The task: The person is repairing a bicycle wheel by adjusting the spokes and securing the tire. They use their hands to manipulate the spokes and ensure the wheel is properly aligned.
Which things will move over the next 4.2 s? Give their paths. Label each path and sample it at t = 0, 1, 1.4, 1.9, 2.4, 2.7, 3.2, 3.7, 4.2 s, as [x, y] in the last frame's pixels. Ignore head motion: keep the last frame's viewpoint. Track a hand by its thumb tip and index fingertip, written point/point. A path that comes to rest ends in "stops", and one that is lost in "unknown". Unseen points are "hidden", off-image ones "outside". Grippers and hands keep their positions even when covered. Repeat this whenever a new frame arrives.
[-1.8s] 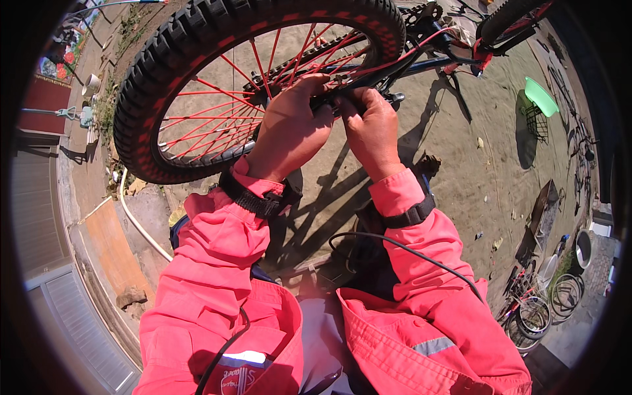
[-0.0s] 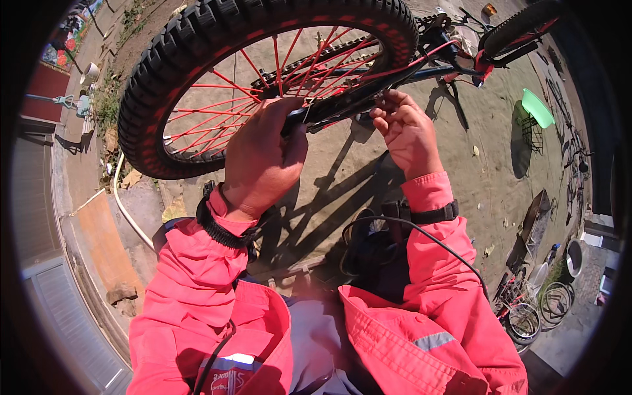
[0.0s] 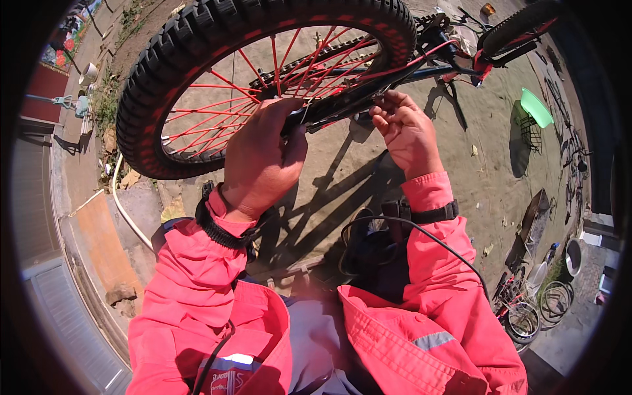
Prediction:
left hand: [298, 129]/[299, 102] [315, 145]/[315, 117] [317, 146]/[320, 120] [324, 151]/[327, 125] [331, 157]/[335, 133] [323, 134]/[323, 113] [333, 126]/[333, 116] [319, 89]/[317, 82] [317, 84]/[313, 82]
right hand: [391, 113]/[385, 92] [391, 94]/[386, 89] [386, 94]/[382, 87] [373, 90]/[370, 82] [365, 95]/[366, 86] [378, 99]/[378, 89] [346, 123]/[343, 112] [341, 107]/[345, 96] [334, 103]/[344, 89]

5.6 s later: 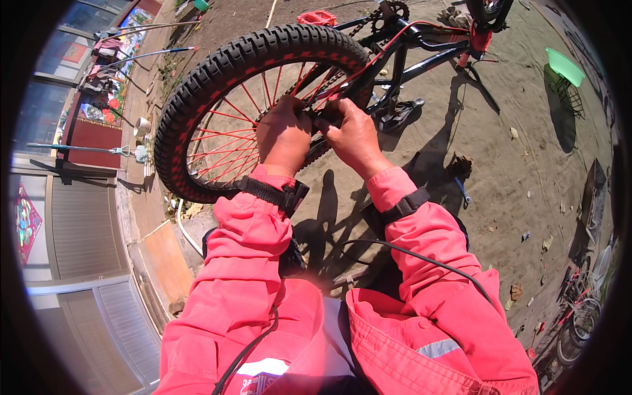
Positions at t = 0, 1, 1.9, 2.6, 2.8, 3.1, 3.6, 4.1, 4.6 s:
brake cable with red housing: [362, 71] [360, 74] [357, 77] [353, 79] [350, 79] [348, 80] stops
left hand: [302, 111]/[300, 107] [301, 118]/[299, 106] [305, 116]/[307, 106] [306, 121]/[304, 106] stops
right hand: [318, 121]/[328, 111] [321, 121]/[327, 110] [319, 123]/[313, 113] [325, 117]/[322, 113] stops

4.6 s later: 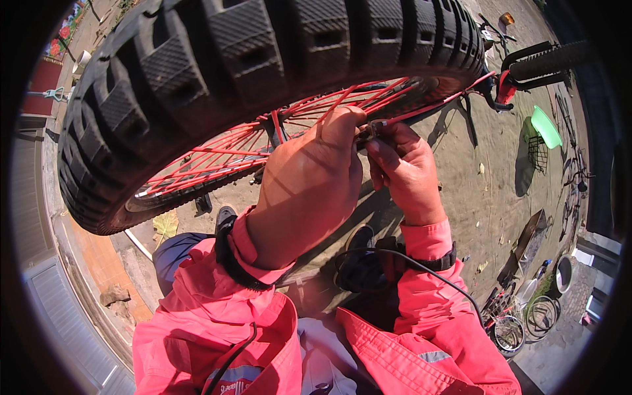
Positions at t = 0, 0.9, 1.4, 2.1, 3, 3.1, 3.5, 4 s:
left hand: [347, 147]/[360, 118] [349, 153]/[363, 117] [337, 165]/[351, 126] [346, 154]/[369, 119] [342, 159]/[369, 122] [343, 156]/[371, 121] stops
right hand: [371, 143]/[363, 128] [373, 148]/[366, 139] [367, 149]/[362, 137] [366, 150]/[361, 138] [365, 152]/[373, 147] [364, 152]/[372, 146] [363, 149]/[364, 147] [383, 141]/[357, 147]

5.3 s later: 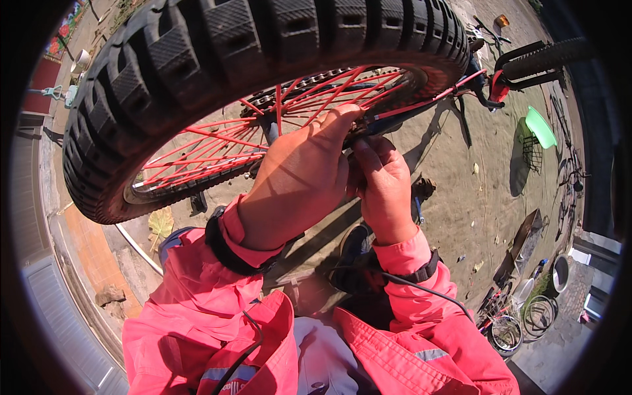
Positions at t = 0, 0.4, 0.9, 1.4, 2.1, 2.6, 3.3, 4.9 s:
left hand: [333, 147]/[359, 114] [334, 148]/[360, 115] [333, 149]/[359, 116] [333, 148]/[359, 115] [332, 150]/[359, 114] [331, 149]/[354, 113] [240, 200]/[252, 175] [150, 185]/[120, 142]
right hand: [366, 139]/[350, 144] [366, 140]/[351, 143] [369, 137]/[350, 143] [369, 138]/[351, 146] [363, 139]/[349, 144] [372, 136]/[356, 141] [345, 139]/[364, 116] [357, 127]/[366, 110]

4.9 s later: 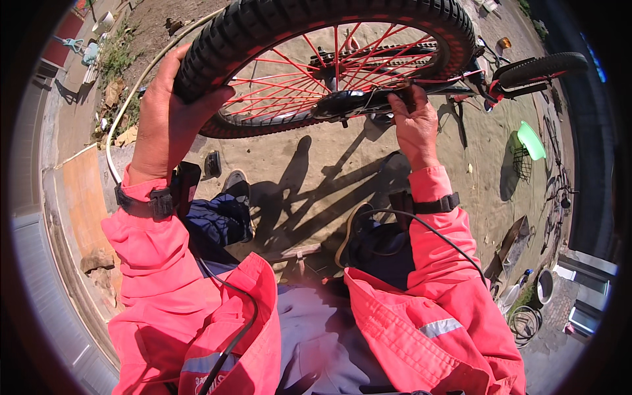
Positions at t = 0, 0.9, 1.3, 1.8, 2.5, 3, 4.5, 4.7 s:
right hand: [389, 97]/[396, 86] [388, 96]/[395, 86] [388, 96]/[397, 85] [340, 122]/[343, 123] [359, 113]/[338, 124] [350, 115]/[336, 122] stops

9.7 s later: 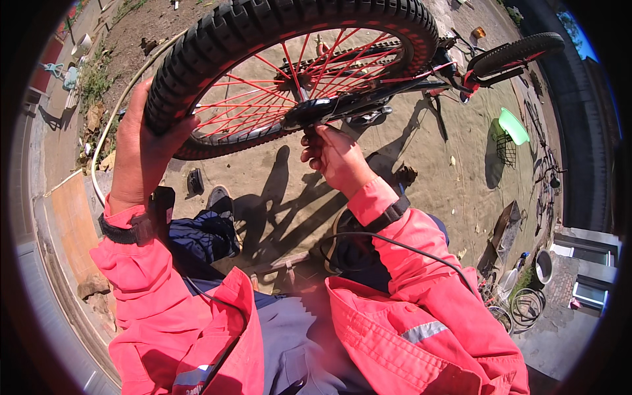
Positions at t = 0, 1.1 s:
left hand: [191, 118]/[173, 79] [201, 97]/[176, 58]

